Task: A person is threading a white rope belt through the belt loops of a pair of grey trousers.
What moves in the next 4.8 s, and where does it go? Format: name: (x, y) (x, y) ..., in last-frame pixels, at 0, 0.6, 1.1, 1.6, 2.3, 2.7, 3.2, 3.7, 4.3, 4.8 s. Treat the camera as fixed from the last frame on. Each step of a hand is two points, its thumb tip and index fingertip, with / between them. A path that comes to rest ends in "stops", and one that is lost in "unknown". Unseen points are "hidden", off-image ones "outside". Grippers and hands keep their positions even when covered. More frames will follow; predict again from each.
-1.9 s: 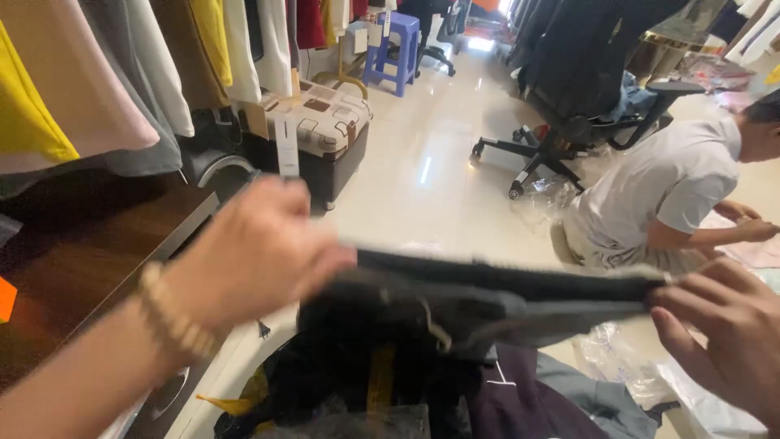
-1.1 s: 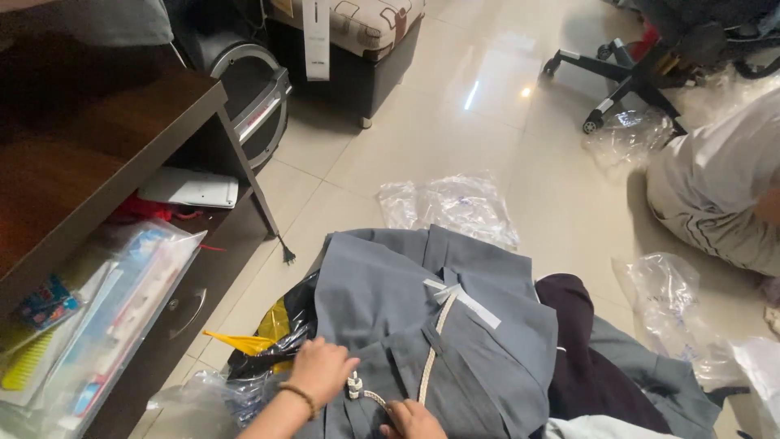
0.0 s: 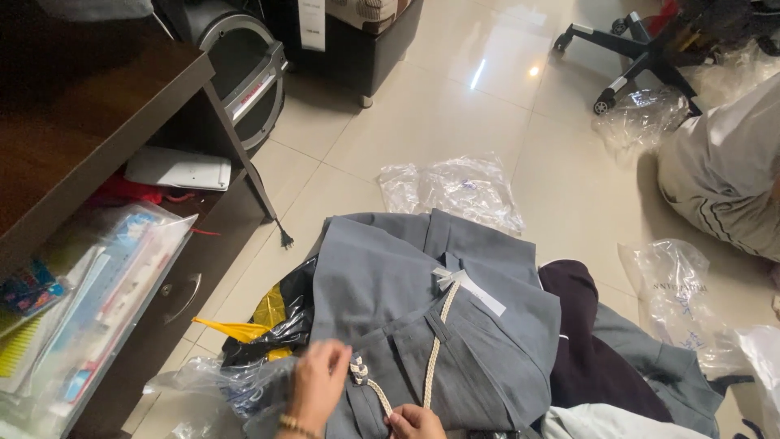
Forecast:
white braided rope belt: (378, 393) (376, 388) (363, 368) (363, 369) (364, 370) (365, 373) (379, 384) stops
left hand: (350, 352)/(346, 361) (361, 375)/(356, 384) (358, 382)/(358, 368) (363, 389)/(359, 380) (361, 382)/(366, 379) (364, 387)/(368, 385) (368, 382)/(366, 392) (371, 384)/(368, 390) stops
right hand: (391, 414)/(386, 424) (392, 415)/(387, 417) (372, 380)/(372, 386) (370, 381)/(374, 374) (372, 373)/(367, 375) (373, 383)/(371, 375) unknown

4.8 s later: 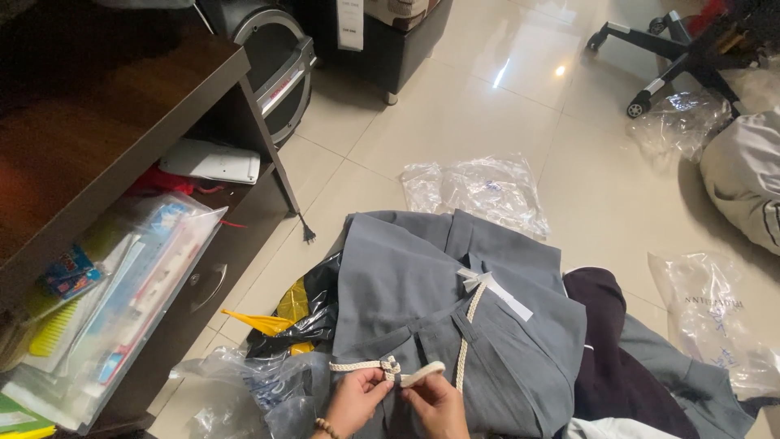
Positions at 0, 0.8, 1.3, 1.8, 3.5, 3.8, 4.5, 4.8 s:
white braided rope belt: (401, 377) (403, 377) (406, 376) (392, 365) hidden (384, 363) (384, 363) (419, 327)
right hand: (401, 393)/(405, 383) (461, 413)/(465, 391) (479, 415)/(458, 397) (404, 387)/(411, 393) (405, 379)/(401, 347) (405, 371)/(402, 351) (475, 316)/(485, 291) (491, 318)/(491, 327)

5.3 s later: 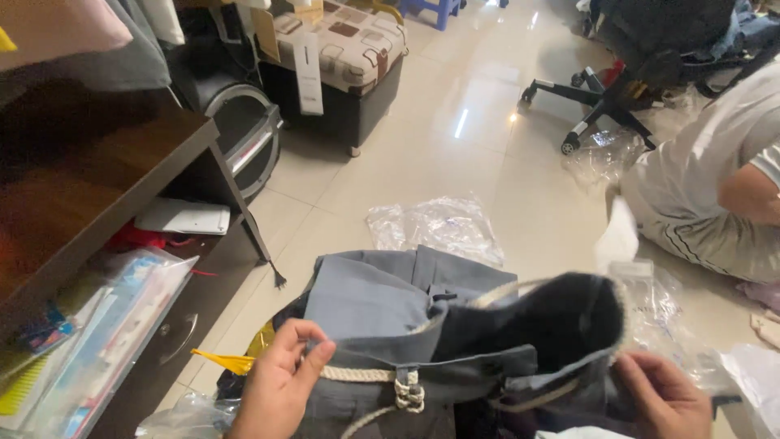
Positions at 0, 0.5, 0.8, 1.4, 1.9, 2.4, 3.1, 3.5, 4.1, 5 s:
grey pleated trousers: (457, 378) (429, 395) (434, 383) stops
white braided rope belt: (408, 393) (386, 387) (386, 388) (383, 386) (380, 382) (384, 384) (382, 377) stops
left hand: (328, 346)/(325, 346) (355, 408)/(343, 408) (360, 405)/(355, 410) (352, 404)/(345, 410) (346, 403)/(348, 413) (352, 404)/(353, 407) (354, 402)/(357, 407) (370, 389)/(366, 382) (380, 374)/(390, 364) (393, 392)/(388, 391)
right hand: (620, 360)/(618, 358) (455, 387)/(455, 369) (391, 408)/(390, 394) (387, 387)/(386, 390) (382, 372)/(384, 377) (390, 397)/(390, 372) (391, 387)/(386, 375) (384, 393)/(390, 379) (383, 381)/(382, 375) (391, 382)/(391, 383)

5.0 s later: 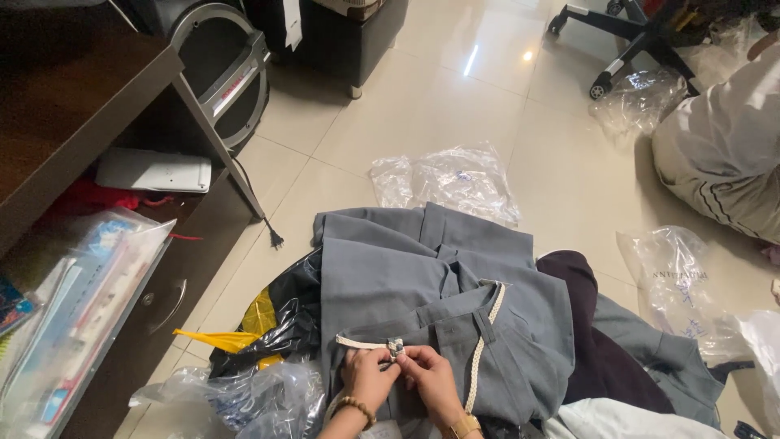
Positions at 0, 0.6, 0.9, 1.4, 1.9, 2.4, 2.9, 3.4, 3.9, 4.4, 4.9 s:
white braided rope belt: (395, 351) (393, 352) (396, 357) (401, 359) (397, 360) (399, 363) stops
left hand: (400, 364)/(394, 361) (399, 362)/(390, 372) (395, 370)/(392, 366) (395, 362)/(395, 364) (393, 376)/(386, 375) (390, 366)/(396, 363) (393, 373)/(398, 367) (392, 353)/(397, 364) (398, 368)/(402, 364) (401, 367)/(399, 367) (395, 381)/(393, 386)
right hand: (398, 356)/(399, 356) (400, 345)/(398, 352) (394, 373)/(397, 369) (405, 374)/(404, 373) (401, 367)/(399, 367) (401, 373)/(398, 366) (406, 377)/(407, 363) (404, 371)/(404, 371) (408, 369)/(404, 363) (409, 365)/(406, 366) (407, 376)/(408, 373)

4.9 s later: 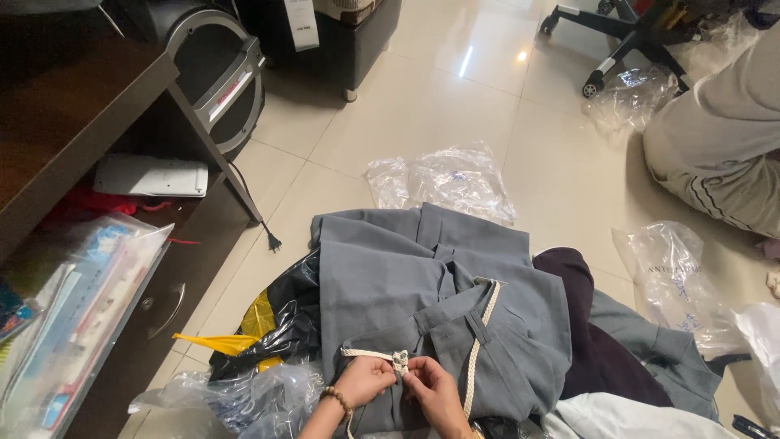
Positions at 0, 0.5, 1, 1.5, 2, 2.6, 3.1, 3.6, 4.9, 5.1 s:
left hand: (393, 378)/(391, 383) (393, 368)/(396, 371) (399, 355)/(392, 364) (399, 360)/(394, 356) (401, 356)/(399, 353) (403, 369)/(401, 352) (397, 370)/(399, 351) (393, 357)/(394, 339) (391, 376)/(384, 381) (392, 367)/(384, 371)
right hand: (404, 373)/(406, 370) (405, 370)/(402, 367) (403, 378)/(400, 375) (407, 362)/(405, 368) (408, 354)/(406, 361) (411, 364)/(406, 361) (404, 368)/(403, 371) stops

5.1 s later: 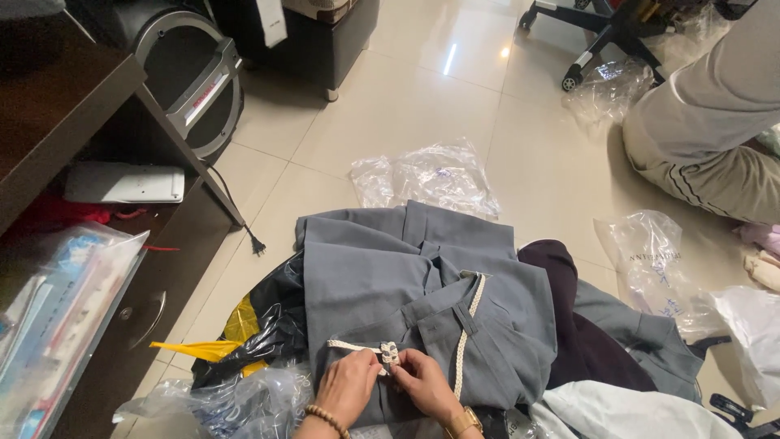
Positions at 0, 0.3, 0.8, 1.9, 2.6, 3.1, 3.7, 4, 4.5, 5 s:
grey pleated trousers: (431, 354) (431, 354) (431, 354) (431, 354) (431, 354) (431, 354) (425, 359) (427, 363) (435, 339) (588, 432)
white braided rope belt: (389, 355) (390, 353) (386, 358) (391, 357) (401, 368) (400, 368) (386, 360) (387, 361) (395, 302) (413, 268)
left hand: (379, 367)/(371, 371) (384, 378)/(379, 377) (378, 376)/(372, 379) (387, 373)/(388, 373) (383, 359)/(383, 361) (391, 370)/(380, 354) (351, 356)/(345, 351) (352, 359)/(340, 354) (321, 275)/(302, 270) (136, 156)/(14, 69)
right hand: (390, 366)/(397, 372) (393, 364)/(397, 371) (391, 373)/(395, 372) (401, 369)/(400, 372) (465, 433)/(484, 437) (443, 418)/(459, 419) (478, 322)/(461, 305) (488, 332)/(481, 320) (567, 340)/(559, 321) outside

